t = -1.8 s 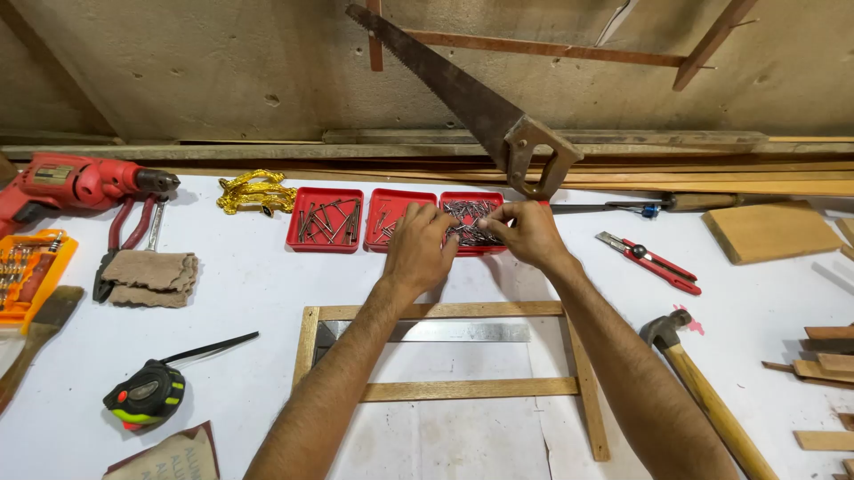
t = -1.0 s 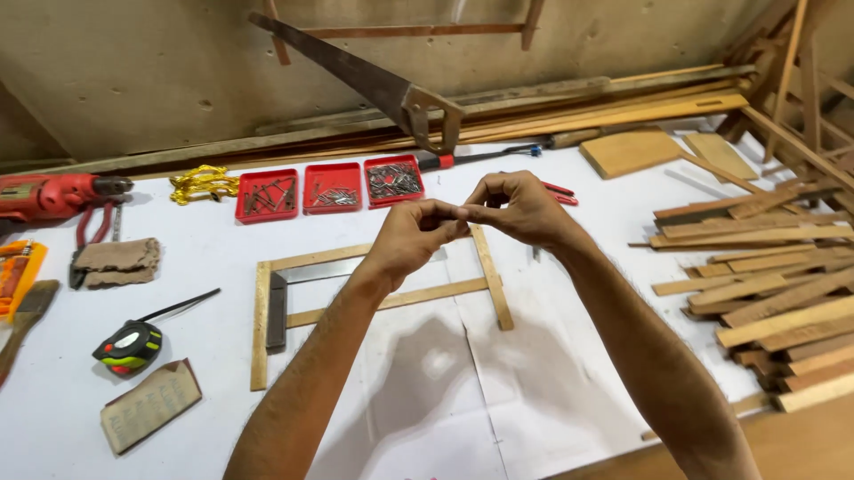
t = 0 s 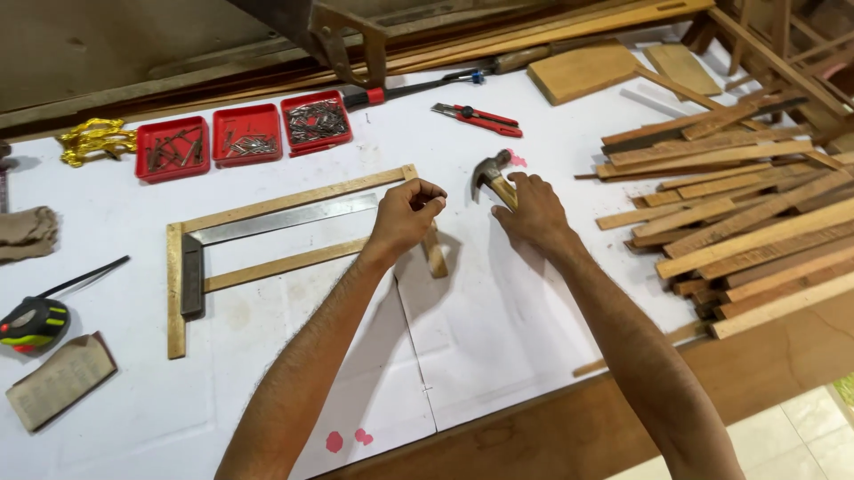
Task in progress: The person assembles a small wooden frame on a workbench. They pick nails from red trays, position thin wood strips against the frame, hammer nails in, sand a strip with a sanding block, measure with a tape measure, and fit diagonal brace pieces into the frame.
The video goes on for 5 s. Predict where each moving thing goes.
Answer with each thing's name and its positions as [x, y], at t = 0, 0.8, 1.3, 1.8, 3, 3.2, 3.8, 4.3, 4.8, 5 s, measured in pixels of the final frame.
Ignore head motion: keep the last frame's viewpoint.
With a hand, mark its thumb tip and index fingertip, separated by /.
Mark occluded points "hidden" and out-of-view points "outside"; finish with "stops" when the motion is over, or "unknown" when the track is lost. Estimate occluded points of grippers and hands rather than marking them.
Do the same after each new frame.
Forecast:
small metal nail: [440, 200] [401, 231] [404, 237] [413, 229] [417, 234] [420, 235] stops
claw hammer with wooden handle: [523, 209] [528, 218] [539, 222] [519, 240] [481, 248] [481, 239] [482, 247] [486, 233] [482, 240] [483, 243]
left hand: [443, 200]/[443, 199] [403, 237]/[402, 232] [404, 240]/[403, 237] [410, 229]/[409, 225] [415, 236]/[414, 231] [418, 235]/[415, 234] [416, 238]/[414, 233] [428, 252]/[405, 212] stops
right hand: [494, 213]/[511, 179] [504, 210]/[519, 202] [512, 207]/[521, 211] [485, 206]/[484, 222] [457, 238]/[463, 231] [460, 229]/[463, 223] [458, 240]/[467, 236] [460, 224]/[463, 217] [460, 232]/[460, 223] [458, 231]/[460, 224]

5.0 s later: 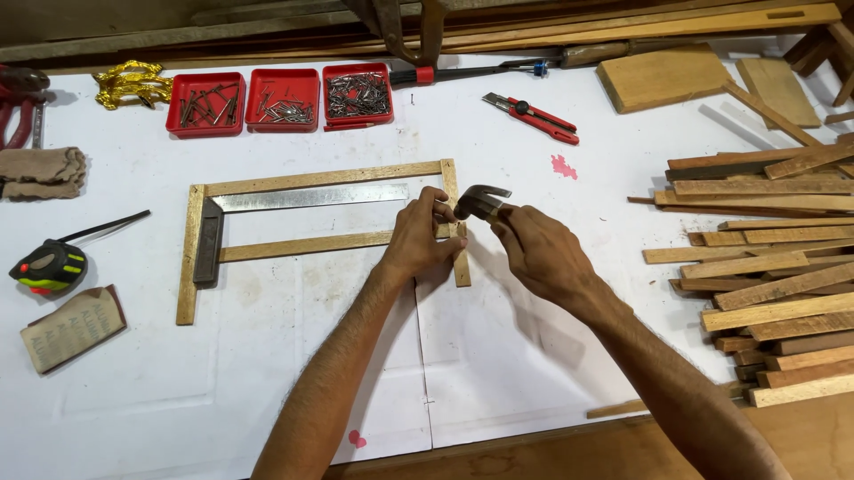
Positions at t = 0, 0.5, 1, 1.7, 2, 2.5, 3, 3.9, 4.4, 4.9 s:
claw hammer with wooden handle: [524, 245] [524, 245] [580, 256] [587, 271] stops
metal try square: [292, 197] [292, 197] [292, 197] [292, 197] [292, 201] [295, 203] [279, 212] [250, 157] [74, 143] [0, 233]
left hand: [465, 244]/[448, 200] [466, 242]/[447, 202] [469, 247]/[452, 202] [347, 242]/[332, 210] [285, 220]/[273, 198] [279, 216]/[264, 199] [252, 236]/[217, 220] [192, 196]/[154, 190] outside outside
right hand: [499, 228]/[503, 221] [502, 231]/[506, 226] [539, 228]/[546, 207] [399, 225]/[401, 205] [361, 216]/[361, 201] [361, 210]/[370, 199] [381, 205]/[370, 199] [345, 173]/[341, 153] [164, 172]/[143, 137] [81, 218]/[52, 198]

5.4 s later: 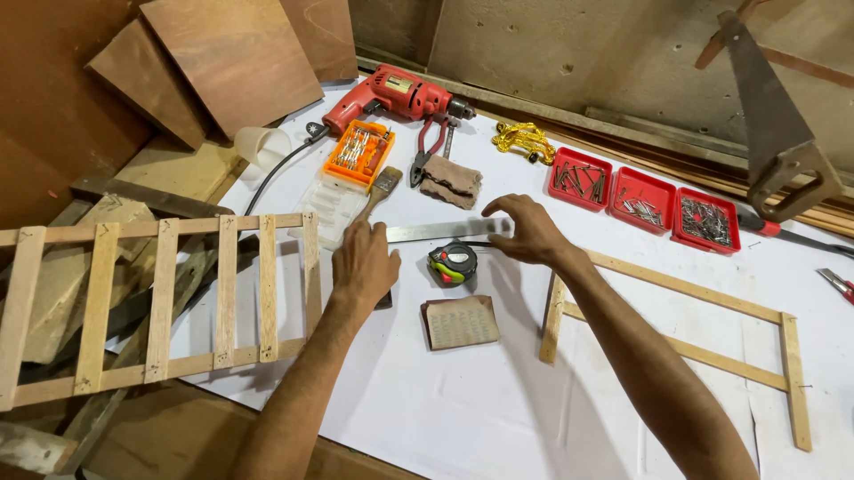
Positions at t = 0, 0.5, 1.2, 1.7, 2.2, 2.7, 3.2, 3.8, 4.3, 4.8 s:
black and green tape measure: [452, 263] [470, 247] [702, 343] [737, 365] [689, 334] [698, 338] outside outside outside outside
left hand: [396, 254]/[378, 233] [447, 248]/[443, 239] [667, 332]/[639, 316] [594, 297]/[585, 286] [568, 283]/[555, 279] [576, 284]/[562, 280] [690, 312]/[677, 301] [732, 345]/[718, 339] [734, 345]/[718, 338] [760, 325]/[751, 315]
right hand: [491, 240]/[485, 215] [474, 275]/[469, 227] [692, 379]/[696, 325] [725, 383]/[714, 358] [675, 347]/[672, 324] [683, 351]/[681, 328] [840, 387]/[836, 354] outside [847, 409]/[843, 383] outside

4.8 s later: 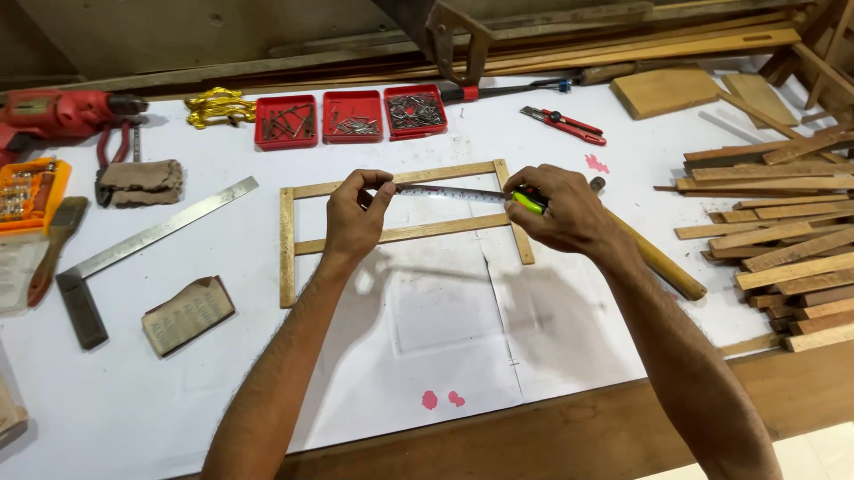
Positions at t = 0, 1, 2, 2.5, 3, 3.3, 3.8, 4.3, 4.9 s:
black and green tape measure: [530, 200] [164, 259] [163, 268] stops
folded sandpaper: [188, 316] [188, 315] [232, 284] [369, 239] [408, 247] [406, 245] [404, 243] [375, 234] [298, 233]
left hand: [393, 185]/[391, 181] [166, 316]/[139, 290] [212, 309]/[198, 296] [350, 246]/[354, 231] [396, 268]/[402, 245] [391, 263]/[399, 242] [391, 261]/[396, 239] [360, 250]/[368, 228] [272, 258]/[284, 231]
right hand: [511, 207]/[510, 194] [151, 294]/[148, 244] [237, 284]/[220, 267] [381, 246]/[367, 232] [432, 262]/[415, 239] [436, 262]/[414, 237] [432, 259]/[412, 233] [408, 252]/[376, 226] [311, 259]/[295, 229]

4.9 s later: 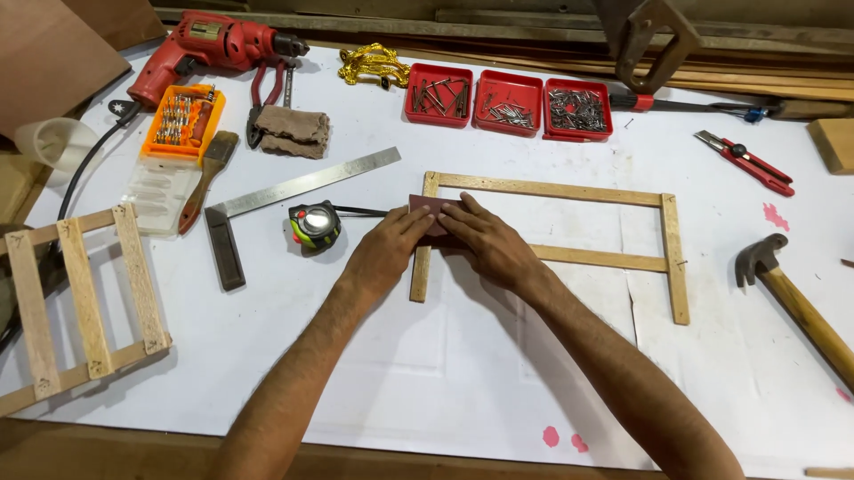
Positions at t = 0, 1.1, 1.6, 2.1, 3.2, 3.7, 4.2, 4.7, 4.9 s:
folded sandpaper: [434, 217] [431, 211] [434, 223] [430, 209] [434, 214] [435, 206] [451, 220] [321, 289] [319, 305]
left hand: [409, 240]/[428, 215] [407, 225]/[429, 209] [402, 243]/[428, 224] [408, 229]/[426, 211] [445, 270]/[424, 203] [447, 272]/[427, 202] [446, 246]/[428, 191] [288, 285]/[273, 258] [288, 304]/[273, 279]
right hand: [449, 250]/[441, 216] [456, 237]/[443, 208] [452, 253]/[441, 221] [441, 242]/[438, 210] [448, 243]/[438, 206] [464, 222]/[441, 198] [478, 227]/[468, 214] [334, 280]/[336, 275] [334, 298]/[333, 283]

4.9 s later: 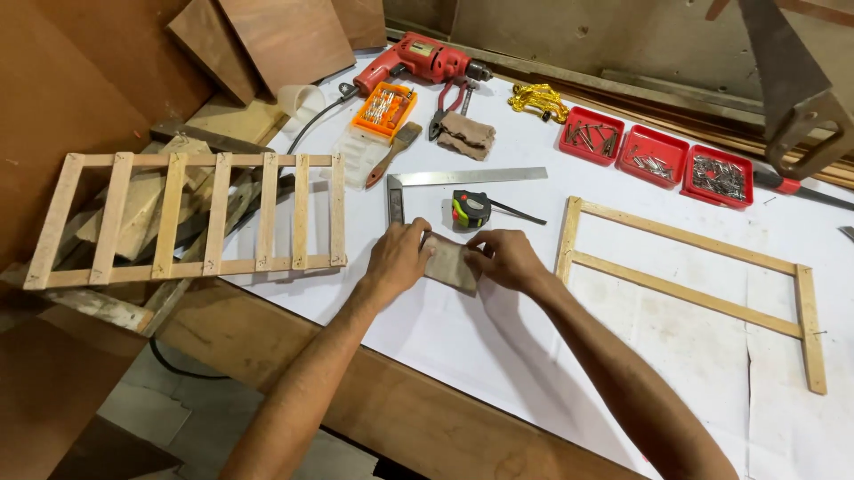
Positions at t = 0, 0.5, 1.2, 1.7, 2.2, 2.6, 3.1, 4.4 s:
left hand: [432, 251]/[427, 228] [549, 243]/[551, 214] [696, 307]/[701, 286] [693, 296]/[694, 288] [694, 298]/[694, 291] [789, 327]/[807, 311] outside outside
right hand: [469, 258]/[469, 247] [567, 248]/[574, 235] [809, 354]/[853, 349] [805, 369]/[826, 356] [803, 374]/[828, 359] outside outside outside

